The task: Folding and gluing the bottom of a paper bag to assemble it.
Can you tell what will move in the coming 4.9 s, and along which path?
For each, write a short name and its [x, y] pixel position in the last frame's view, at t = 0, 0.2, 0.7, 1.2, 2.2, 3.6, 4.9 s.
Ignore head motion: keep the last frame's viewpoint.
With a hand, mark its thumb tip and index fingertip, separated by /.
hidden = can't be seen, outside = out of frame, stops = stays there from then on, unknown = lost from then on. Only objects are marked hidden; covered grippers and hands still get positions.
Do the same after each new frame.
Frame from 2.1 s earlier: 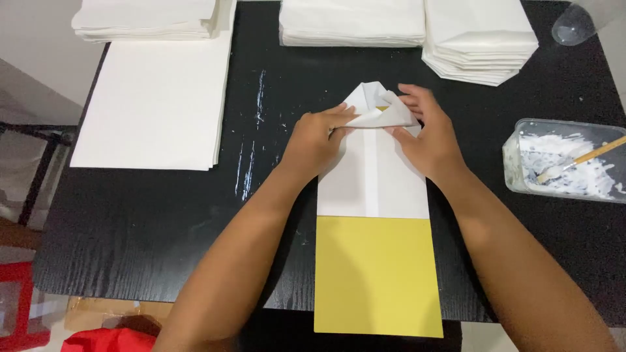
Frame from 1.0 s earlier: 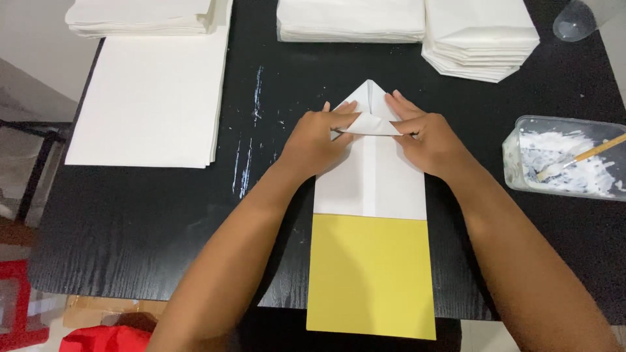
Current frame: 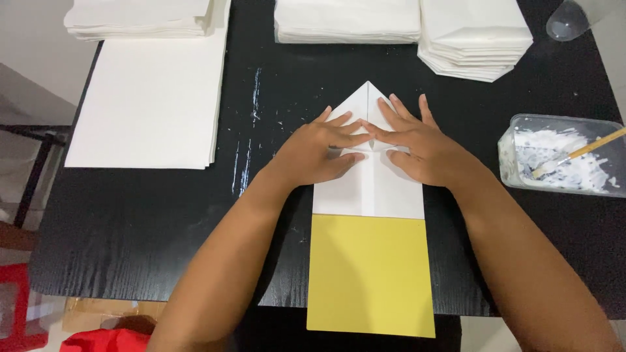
left hand: [364, 158]/[374, 135] [366, 164]/[377, 140] [366, 184]/[368, 163] [364, 194]/[369, 164] [370, 200]/[373, 173] [388, 149]/[399, 107] [375, 131]/[392, 110]
right hand: [390, 153]/[364, 128] [392, 145]/[365, 125] [393, 142]/[364, 125] [381, 141]/[362, 121] [376, 183]/[364, 146] [384, 182]/[377, 160] [376, 195]/[367, 170]

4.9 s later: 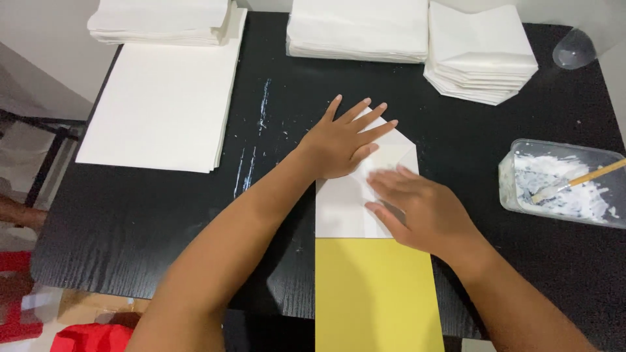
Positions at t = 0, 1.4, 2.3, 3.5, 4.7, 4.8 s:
white paper bag with yellow card insert: [373, 224] [369, 223] [370, 223] [363, 224] [350, 259] [353, 258]
left hand: [376, 145]/[394, 126] [358, 181]/[359, 171] [353, 163]/[353, 149] [361, 145]/[339, 118] [347, 159]/[345, 135] [349, 155]/[345, 132]
right hand: [373, 208]/[366, 183] [370, 184]/[365, 174] [367, 148]/[361, 147] [378, 145]/[397, 126] [348, 182]/[353, 134] [350, 180]/[356, 135]

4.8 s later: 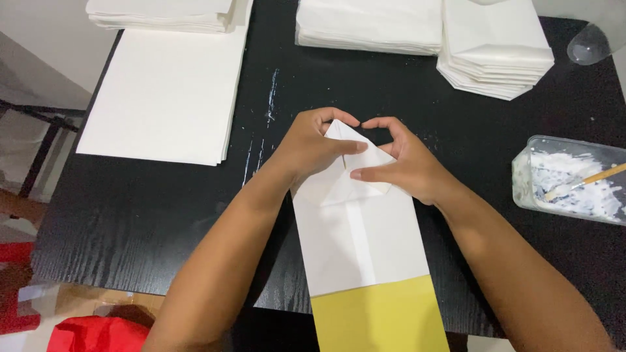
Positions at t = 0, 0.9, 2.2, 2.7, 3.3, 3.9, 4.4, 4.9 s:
white paper bag with yellow card insert: [366, 256] [376, 240] [375, 252] [383, 242] stops
left hand: [364, 151]/[360, 127] [359, 135]/[359, 132] [366, 146]/[368, 131] [361, 129]/[368, 117] [361, 139]/[370, 123] [366, 151]/[374, 136] [363, 137]/[364, 123] [369, 154]/[373, 139]
right hand: [363, 176]/[369, 130] [372, 161]/[384, 105] [360, 171]/[369, 116] [379, 155]/[392, 104] stops

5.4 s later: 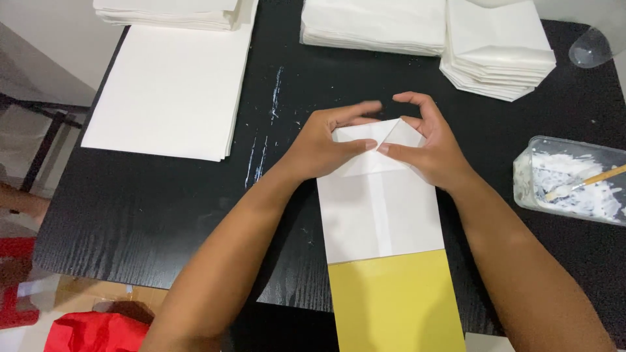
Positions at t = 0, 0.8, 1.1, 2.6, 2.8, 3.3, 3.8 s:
left hand: [376, 143]/[381, 110] [370, 156]/[373, 124] [371, 131]/[382, 118] [372, 151]/[375, 120] [370, 161]/[376, 121] [370, 145]/[375, 121] [371, 141]/[371, 119]

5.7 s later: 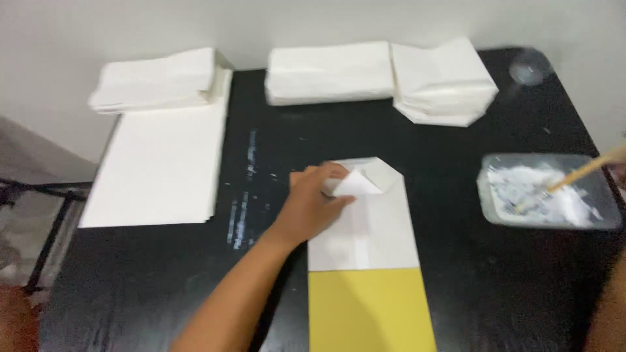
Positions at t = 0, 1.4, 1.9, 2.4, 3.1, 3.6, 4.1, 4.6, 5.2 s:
wooden-handled glue brush: [577, 174] outside outside outside [592, 150] [442, 160] [431, 164] [430, 166] [436, 166]
left hand: [350, 200]/[346, 181] [356, 202]/[357, 189] [355, 202]/[357, 177] [358, 208]/[368, 181] [382, 235]/[388, 214] [400, 261]/[390, 218] [410, 266]/[394, 222] [411, 269]/[392, 223] [413, 273]/[392, 226]
right hand: [614, 122]/[600, 115] outside/[617, 167] outside outside outside [431, 153]/[434, 147] [408, 164]/[414, 157] [409, 164]/[416, 158] [420, 160]/[424, 156]

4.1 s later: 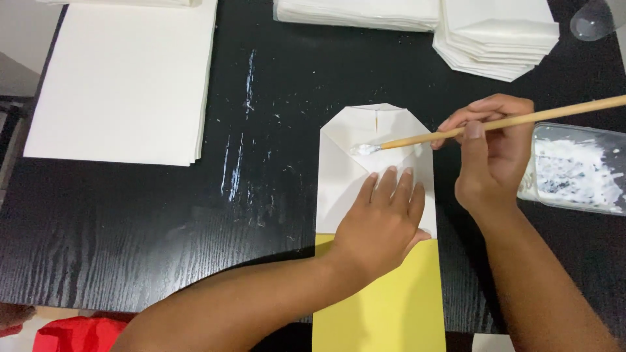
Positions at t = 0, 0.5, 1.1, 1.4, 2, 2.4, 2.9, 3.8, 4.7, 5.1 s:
wooden-handled glue brush: [497, 124] [496, 127] [501, 127] [502, 126] [506, 131] [504, 138] [502, 136] [509, 132] [511, 136] [506, 128]
left hand: [427, 235]/[419, 186] [427, 238]/[417, 187] [429, 242]/[415, 190] [432, 243]/[415, 192] [337, 137]/[365, 132] [336, 135]/[366, 149] [336, 131]/[366, 134] [353, 156]/[374, 149] [350, 160]/[374, 158] [341, 165]/[372, 145]
right hand: [473, 120]/[479, 113] [477, 121]/[483, 114] [487, 117]/[492, 112] [478, 120]/[484, 116] [483, 125]/[487, 121] [508, 121]/[512, 119] [475, 131]/[479, 127] [485, 127]/[486, 125] [522, 118]/[528, 119] [465, 129]/[472, 127]

